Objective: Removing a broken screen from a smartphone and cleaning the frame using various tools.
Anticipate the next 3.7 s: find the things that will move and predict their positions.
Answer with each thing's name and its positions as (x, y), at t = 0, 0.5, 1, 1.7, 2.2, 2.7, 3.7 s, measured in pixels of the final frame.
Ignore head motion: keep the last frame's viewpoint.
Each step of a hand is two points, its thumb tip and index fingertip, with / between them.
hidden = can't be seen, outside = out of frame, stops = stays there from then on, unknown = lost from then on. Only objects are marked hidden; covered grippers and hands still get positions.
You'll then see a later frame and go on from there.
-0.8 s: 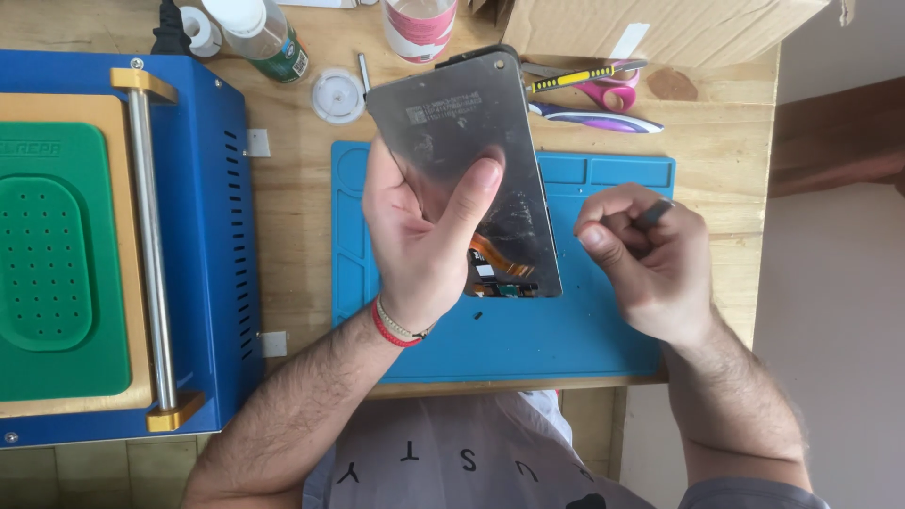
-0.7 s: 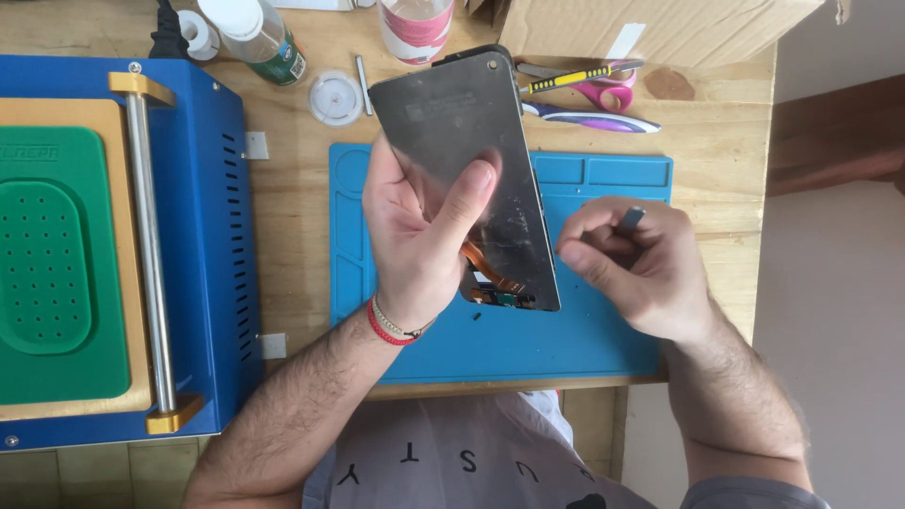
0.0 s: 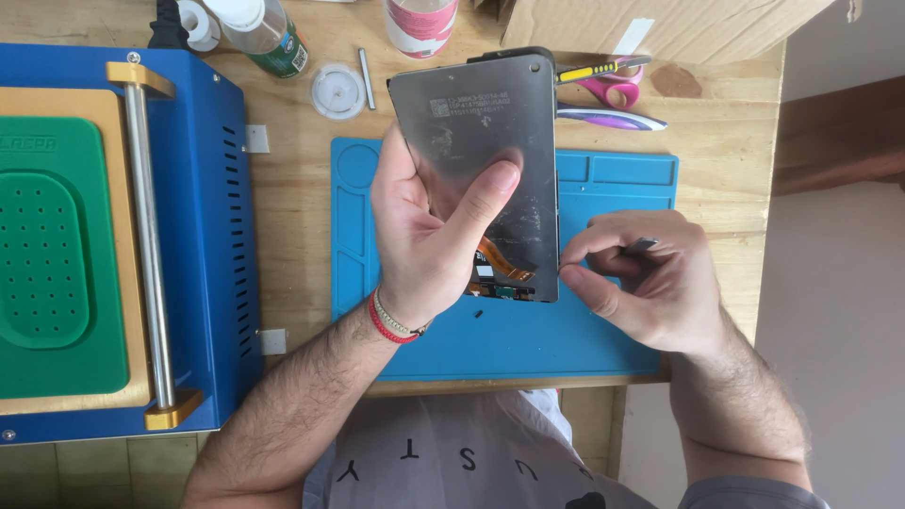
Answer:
smartphone with detached screen panel: (488, 175) (498, 178) (486, 177) (506, 197) (548, 219) (531, 236) (538, 267)
metal scalpel: (636, 247) (611, 248) (649, 218) (675, 230) (696, 239) (695, 205) (766, 197)
left hand: (509, 171)/(473, 126) (522, 166)/(488, 131) (501, 160)/(478, 114) (527, 186)/(496, 129) (571, 232)/(547, 180) (557, 223)/(545, 177) (582, 228)/(575, 220)
right hand: (564, 269)/(566, 275) (559, 262)/(572, 275) (605, 233)/(613, 251) (569, 275)/(571, 264) (653, 225)/(627, 238) (829, 164)/(696, 189) (684, 213)/(707, 199)

